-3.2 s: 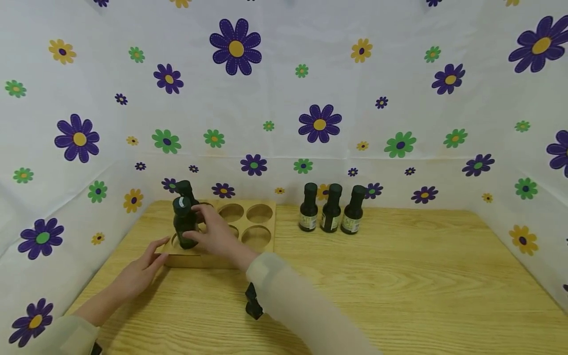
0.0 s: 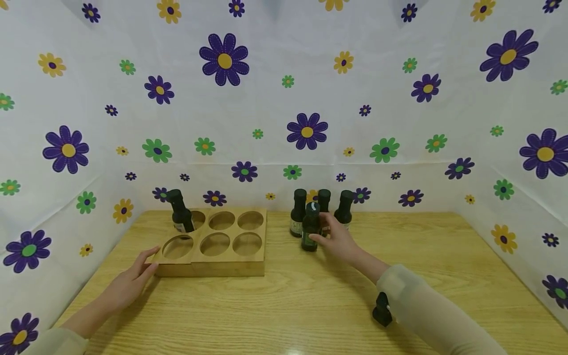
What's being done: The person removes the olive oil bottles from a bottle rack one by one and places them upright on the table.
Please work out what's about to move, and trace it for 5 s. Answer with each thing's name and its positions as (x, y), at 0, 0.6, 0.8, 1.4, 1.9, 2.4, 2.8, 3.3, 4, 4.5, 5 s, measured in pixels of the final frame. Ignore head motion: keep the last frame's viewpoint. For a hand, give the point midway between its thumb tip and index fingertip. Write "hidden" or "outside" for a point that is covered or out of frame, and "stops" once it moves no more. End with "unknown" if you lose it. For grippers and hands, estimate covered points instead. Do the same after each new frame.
right hand: (314, 223) (315, 223) (317, 224) (313, 236) (279, 236) (254, 220) (239, 210) (229, 207) (219, 209) (204, 212) (196, 213)

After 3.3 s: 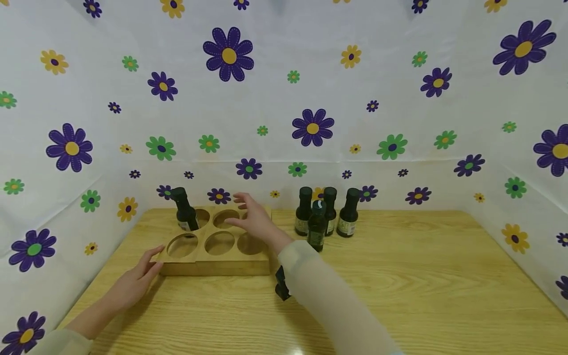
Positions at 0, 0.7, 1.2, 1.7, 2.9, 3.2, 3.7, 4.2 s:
right hand: (233, 205) (223, 207) (208, 210) (201, 211) (191, 211) stops

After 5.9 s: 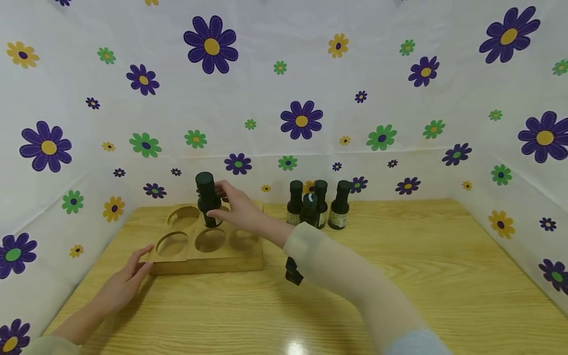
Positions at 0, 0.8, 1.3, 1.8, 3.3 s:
dark green olive oil bottle with pale label: (209, 201) (254, 222) (289, 227) (320, 233) (332, 223)
right hand: (213, 200) (257, 221) (292, 224) (322, 229) (334, 219)

